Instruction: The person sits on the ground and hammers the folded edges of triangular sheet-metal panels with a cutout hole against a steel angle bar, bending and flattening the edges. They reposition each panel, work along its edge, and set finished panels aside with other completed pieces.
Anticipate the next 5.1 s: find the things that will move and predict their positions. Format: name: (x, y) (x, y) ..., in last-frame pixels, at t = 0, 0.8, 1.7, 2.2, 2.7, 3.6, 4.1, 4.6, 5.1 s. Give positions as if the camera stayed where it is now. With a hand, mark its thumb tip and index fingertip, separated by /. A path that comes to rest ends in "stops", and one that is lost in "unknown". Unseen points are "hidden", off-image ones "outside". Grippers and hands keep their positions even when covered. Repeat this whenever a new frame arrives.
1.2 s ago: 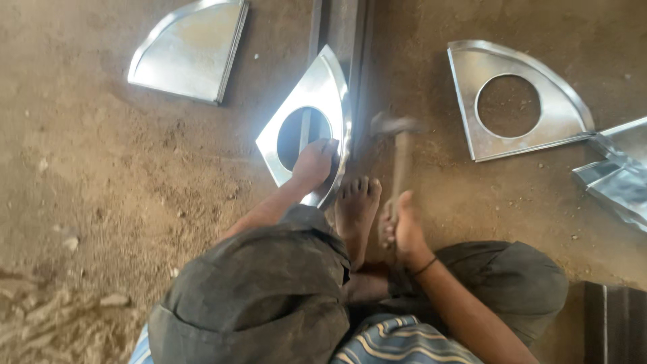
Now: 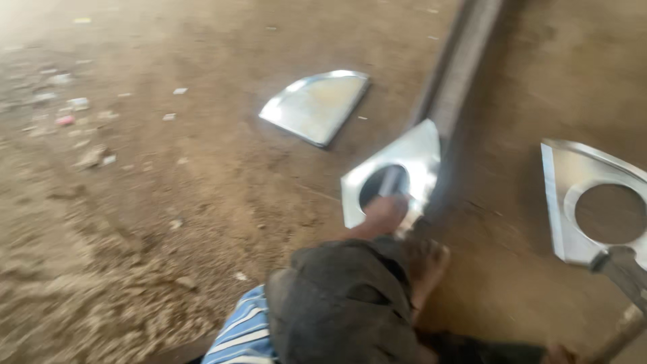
quarter-round sheet-metal panel with hole: (401, 160) (381, 141) (395, 152) (387, 158) (405, 176) (413, 201) stops
wooden-handled hammer: (627, 324) (500, 260) (500, 260) (500, 260) (497, 271) outside outside outside (497, 280)
long steel rail: (457, 76) (463, 89) (472, 83) (460, 131) stops
left hand: (413, 200)/(417, 191) (401, 197)/(382, 183) (422, 218)/(402, 204) (415, 222)/(394, 209) (420, 207)/(416, 212) (427, 250)/(414, 260) (429, 246)/(419, 259) (431, 243)/(421, 255) (432, 240)/(425, 248)
right hand: (547, 321)/(542, 332) (407, 205)/(441, 189) (444, 215)/(466, 188) (477, 276)/(513, 260) (475, 300)/(493, 296) outside/(566, 346) (612, 356)/(566, 338) (588, 352)/(540, 334) (510, 305)/(483, 311)

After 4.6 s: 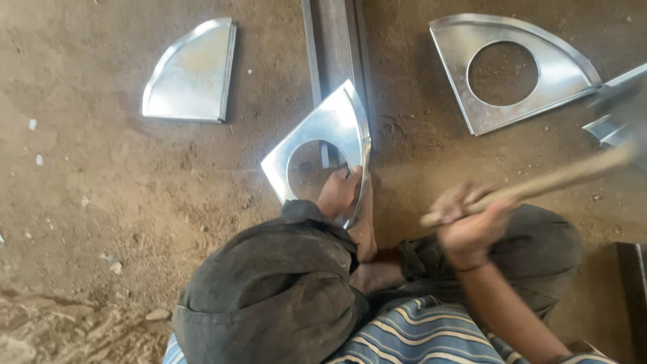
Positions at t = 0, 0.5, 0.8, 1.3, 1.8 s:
quarter-round sheet-metal panel with hole: (326, 134) (325, 133) (327, 130) (325, 149) (323, 150)
wooden-handled hammer: (561, 175) (416, 177) (472, 180) (499, 198) (395, 178)
left hand: (358, 167)/(356, 182) (358, 165)/(356, 175) (357, 164)/(357, 180) (354, 192)/(348, 202) (355, 189)/(348, 199)
right hand: (497, 204)/(462, 205) (437, 192)/(420, 207) (453, 202)/(428, 216) (449, 195)/(433, 211) (421, 190)/(410, 208)

